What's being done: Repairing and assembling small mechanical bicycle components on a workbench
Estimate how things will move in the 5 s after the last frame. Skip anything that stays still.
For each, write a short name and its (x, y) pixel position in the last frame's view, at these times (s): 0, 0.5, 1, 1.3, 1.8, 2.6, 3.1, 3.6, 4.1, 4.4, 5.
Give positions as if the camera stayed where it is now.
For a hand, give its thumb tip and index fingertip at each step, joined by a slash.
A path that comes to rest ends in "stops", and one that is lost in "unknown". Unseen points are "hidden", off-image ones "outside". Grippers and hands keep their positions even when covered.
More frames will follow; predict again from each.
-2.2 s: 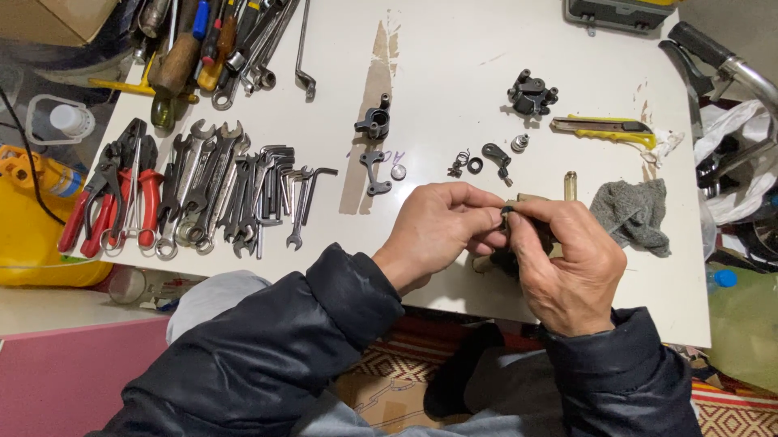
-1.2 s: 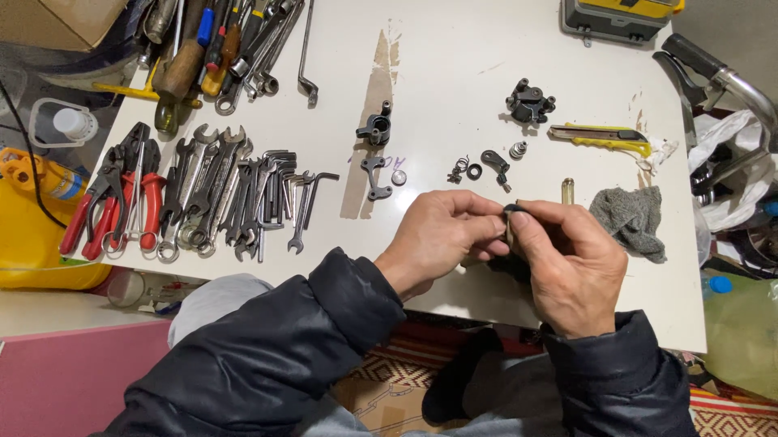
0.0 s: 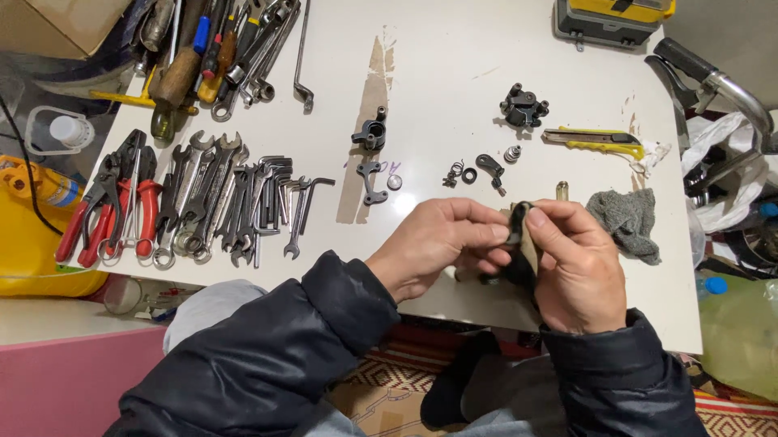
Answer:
left hand: (506, 234)/(506, 227) (489, 222)/(505, 195) (488, 222)/(496, 197) (492, 223)/(487, 191) (494, 231)/(483, 199) (489, 225)/(498, 212) (492, 219)/(490, 216) (490, 221)/(495, 220) (494, 220)/(492, 217) (507, 245)/(504, 240) (497, 246)/(498, 242)
right hand: (535, 218)/(534, 212) (516, 215)/(521, 206) (509, 220)/(514, 210) (527, 219)/(521, 215) (524, 212)/(527, 208) (536, 204)/(541, 196) (512, 221)/(518, 211) (504, 225)/(508, 216) (512, 223)/(518, 215) (515, 208)/(518, 201) (501, 215)/(504, 207)

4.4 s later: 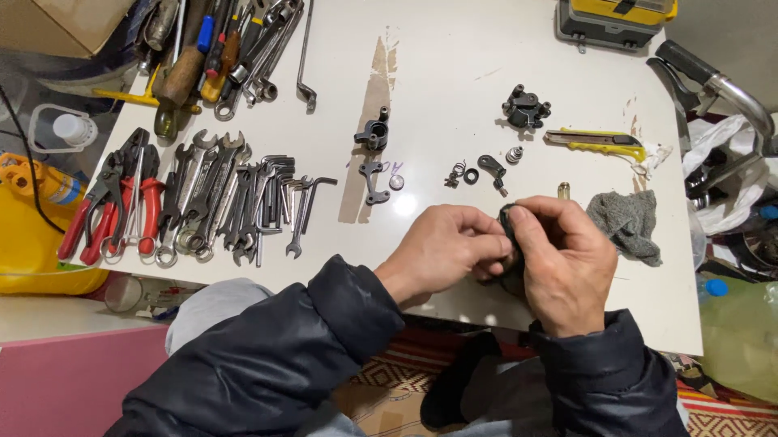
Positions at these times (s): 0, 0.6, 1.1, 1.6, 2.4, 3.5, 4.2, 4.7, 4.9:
left hand: (509, 245)/(506, 240) (499, 246)/(500, 242) (494, 226)/(502, 226) (499, 224)/(503, 224) (492, 224)/(504, 223) (499, 223)/(499, 219) (492, 214)/(501, 201) (497, 222)/(497, 214) (500, 223)/(500, 214)
right hand: (517, 208)/(521, 202) (503, 216)/(507, 207) (508, 227)/(513, 216) (529, 221)/(533, 211) (515, 227)/(516, 218) (517, 222)/(519, 213) (516, 231)/(520, 226) (510, 225)/(514, 217) (510, 222)/(516, 215)

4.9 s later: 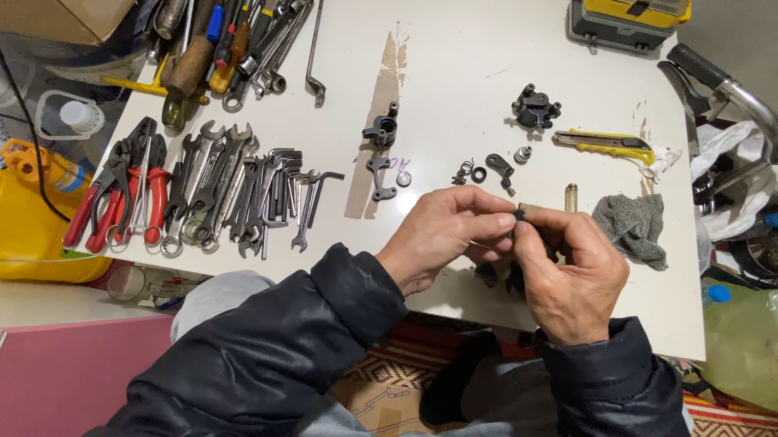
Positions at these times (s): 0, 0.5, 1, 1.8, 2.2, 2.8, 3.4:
left hand: (512, 221)/(511, 213) (522, 225)/(523, 207) (524, 229)/(523, 208) (517, 228)/(526, 220) (518, 216)/(521, 222) (511, 207)/(512, 223) (514, 205)/(514, 227)
right hand: (522, 221)/(528, 213) (534, 220)/(538, 210) (528, 226)/(530, 218) (536, 222)/(538, 213) (539, 219)/(542, 211) (518, 227)/(521, 220) (523, 220)/(527, 213)

